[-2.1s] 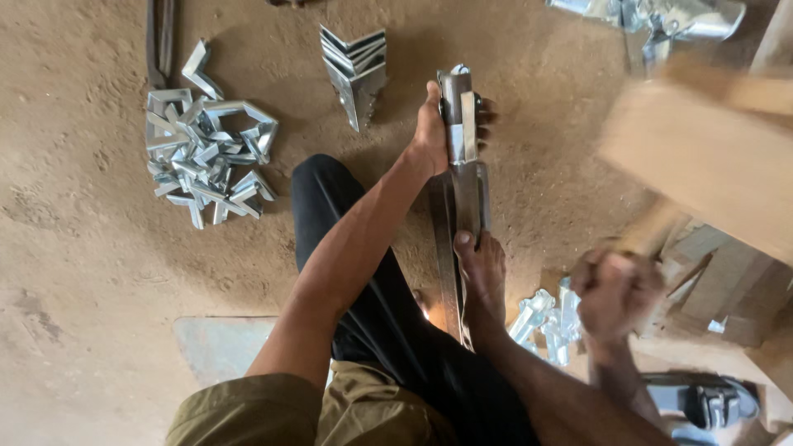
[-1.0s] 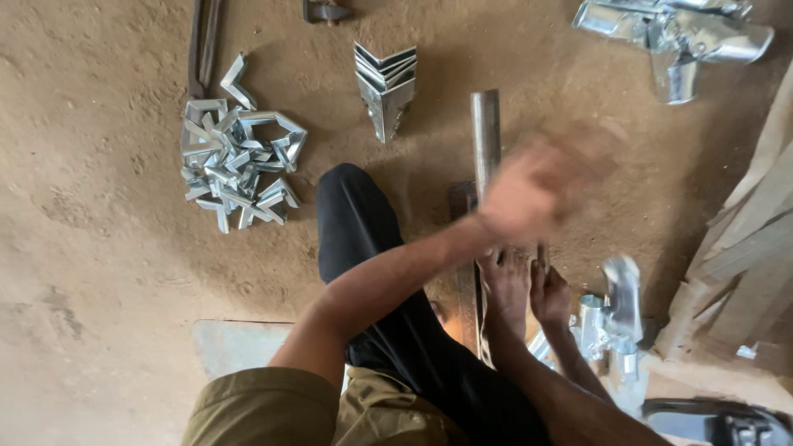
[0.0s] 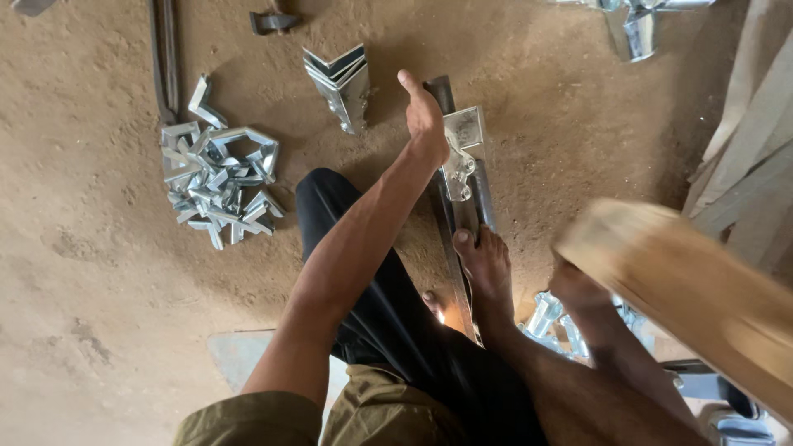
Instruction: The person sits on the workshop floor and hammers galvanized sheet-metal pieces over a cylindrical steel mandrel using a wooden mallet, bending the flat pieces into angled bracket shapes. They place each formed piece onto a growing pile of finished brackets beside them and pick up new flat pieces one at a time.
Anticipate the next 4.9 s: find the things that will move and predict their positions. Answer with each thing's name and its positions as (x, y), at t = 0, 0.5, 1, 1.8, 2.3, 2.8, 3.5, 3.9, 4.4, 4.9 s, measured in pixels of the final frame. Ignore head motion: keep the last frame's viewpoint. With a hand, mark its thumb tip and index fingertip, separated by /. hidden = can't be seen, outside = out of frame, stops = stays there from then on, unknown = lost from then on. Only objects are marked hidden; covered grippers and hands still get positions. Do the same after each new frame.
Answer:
wooden mallet: (688, 291) (491, 99) (661, 106) (556, 154) (572, 133) (511, 156) (581, 118) (571, 122) (687, 208) (750, 307)
galvanized sheet-metal piece: (462, 149) (445, 147) (447, 135) (439, 47) (462, 104) (455, 106) (448, 114) (451, 110) stops
left hand: (400, 73)/(417, 101) (388, 58)/(438, 81) (397, 44)/(470, 63) (454, 85)/(442, 62) (410, 80)/(410, 85) (398, 84)/(423, 106) (415, 81)/(465, 92) (415, 90)/(466, 104) (413, 78)/(467, 89) (420, 90)/(445, 101)
right hand: (565, 213)/(568, 209) (533, 186)/(533, 210) (558, 177)/(535, 193) (556, 223)/(549, 253) (561, 214)/(554, 236) (537, 227)/(542, 228) (551, 210)/(539, 231) (555, 197)/(548, 225) (569, 239)/(550, 248) (486, 241)/(496, 232)

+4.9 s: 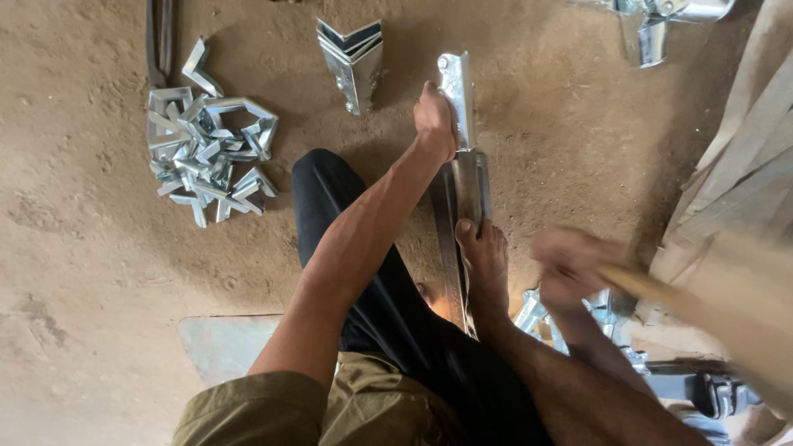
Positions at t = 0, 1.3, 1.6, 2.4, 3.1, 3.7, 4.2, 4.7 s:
wooden mallet: (731, 310) (564, 142) (521, 147) (549, 152) (544, 142) (647, 136) (546, 61) (550, 146)
galvanized sheet-metal piece: (457, 102) (460, 104) (468, 15) (628, 272) stops
galvanized sheet-metal piece: hidden hidden hidden (336, 82) (456, 139) (445, 133) (455, 116) (452, 106)
left hand: (427, 79)/(450, 93) (428, 70)/(476, 91) outside (355, 100)/(273, 54) (402, 51)/(417, 83) (406, 40)/(457, 66) (427, 20)/(488, 56) (478, 85)/(458, 91)
right hand: (483, 235)/(492, 228) (522, 198)/(515, 220) (522, 217)/(525, 238) (538, 232)/(532, 249) (542, 192)/(534, 204) (568, 180)/(550, 185) (534, 161)/(524, 190) (547, 210)/(539, 241)

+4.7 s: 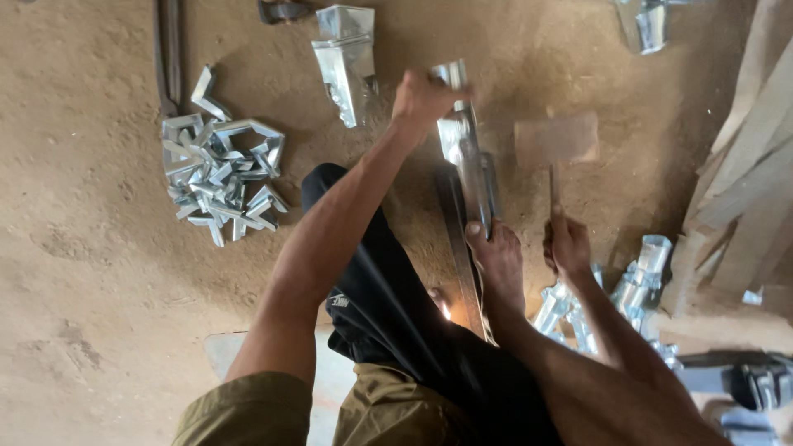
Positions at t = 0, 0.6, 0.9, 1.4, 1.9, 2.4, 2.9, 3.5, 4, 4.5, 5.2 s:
wooden mallet: (556, 140) (586, 141) (678, 152) (663, 213) (572, 112) (572, 146) (638, 203) (546, 159) (600, 140) (527, 110) (535, 167)
galvanized sheet-metal piece: (452, 109) (462, 108) (464, 111) (455, 120) (456, 114) (461, 116) (463, 109) (459, 113) (457, 111) (460, 111) (576, 89)
left hand: (476, 87)/(458, 93) (422, 82)/(409, 84) (414, 89)/(425, 96) (407, 82)/(440, 115) (426, 77)/(480, 97) (418, 95)/(445, 101) (417, 78)/(469, 91) (412, 89)/(438, 109) (418, 78)/(488, 92) (423, 74)/(472, 92) (560, 63)/(536, 30)
right hand: (558, 205)/(552, 237) (576, 214)/(563, 242) (522, 222)/(524, 223) (573, 238)/(557, 258) (553, 197)/(542, 220) (561, 207)/(554, 234) (564, 241)/(554, 240) (541, 231)/(543, 242) (574, 229)/(561, 244) (539, 209)/(539, 229) (536, 238)/(543, 253)

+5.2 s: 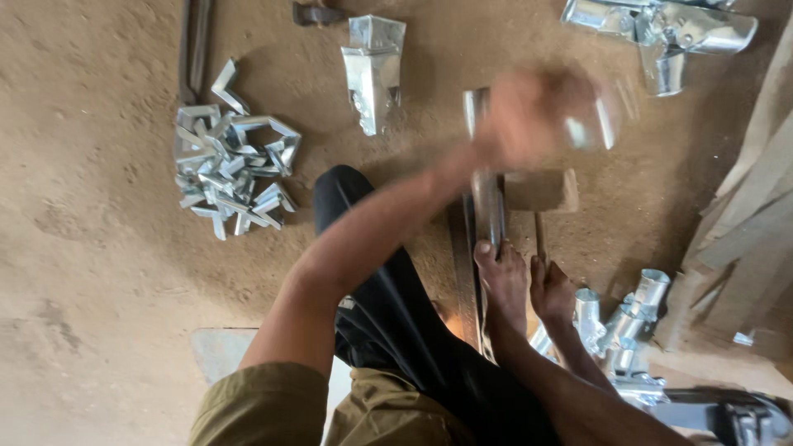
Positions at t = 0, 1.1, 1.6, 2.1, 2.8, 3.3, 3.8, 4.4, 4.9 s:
wooden mallet: (540, 191) (698, 204) (671, 220) (529, 104) (563, 101) (586, 200) (583, 198) (721, 331) (529, 174)
galvanized sheet-metal piece: (592, 121) hidden (628, 274) stops
galvanized sheet-metal piece: (372, 87) (479, 164) (467, 160) (459, 149) (463, 143) (464, 120) (463, 120) (469, 126) (452, 134)
left hand: (585, 97)/(563, 62) (449, 86)/(443, 105) (419, 70)/(450, 98) (430, 55)/(490, 81) (431, 59)/(469, 74) (481, 104)/(461, 84) (493, 213)/(507, 152) (426, 100)/(439, 113) (430, 98)/(468, 111)
right hand: (536, 260)/(540, 276) (629, 263)/(617, 257) (567, 209)/(553, 223) (548, 193)/(542, 217) (553, 185)/(543, 218) (572, 259)/(559, 287) (574, 261)/(562, 288) (493, 255)/(501, 246) (538, 243)/(536, 263)

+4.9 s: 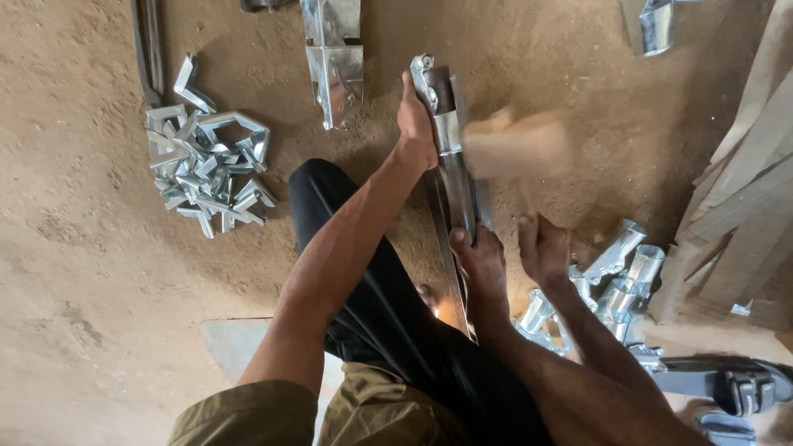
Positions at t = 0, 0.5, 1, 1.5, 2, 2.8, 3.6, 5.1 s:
wooden mallet: (517, 146) (658, 153) (562, 134) (569, 131) (539, 159) (582, 101) (535, 174) hidden
galvanized sheet-metal piece: (437, 107) (447, 103) (454, 102) (455, 99) (458, 102) (455, 102) (529, 218) (529, 218)
galvanized sheet-metal piece: (336, 83) (336, 83) (336, 83) (336, 83) (336, 83) (336, 83) (327, 78) (467, 135)
left hand: (405, 71)/(447, 81) (415, 65)/(467, 84) (405, 74)/(469, 88) (413, 72)/(458, 81) (432, 72)/(468, 80) (419, 62)/(472, 88) (389, 39)/outside (437, 20)/(465, 51)
right hand: (529, 219)/(529, 239) (593, 225)/(556, 230) (555, 216)/(547, 234) (538, 226)/(530, 235) (532, 232)/(534, 252) (542, 212)/(530, 232) (534, 239)/(538, 249) (505, 135)/(521, 131)

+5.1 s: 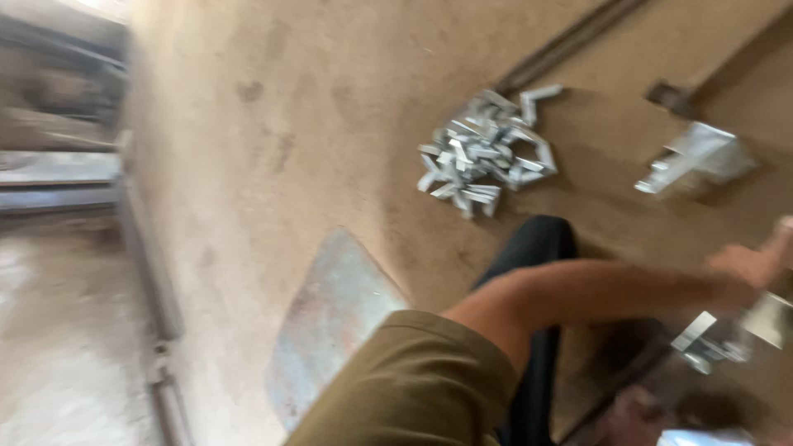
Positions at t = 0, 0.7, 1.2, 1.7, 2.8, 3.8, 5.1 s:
wooden mallet: hidden outside outside outside outside (777, 407) outside
galvanized sheet-metal piece: (731, 332) (730, 316) (751, 324) outside (736, 306) (728, 301) (732, 299)
left hand: outside/(786, 271) (791, 220)/outside outside outside (710, 244)/(696, 278) (729, 252)/(775, 311) (738, 260)/(756, 293)
right hand: (727, 358)/(749, 372) outside outside outside (625, 424)/(647, 415) outside outside

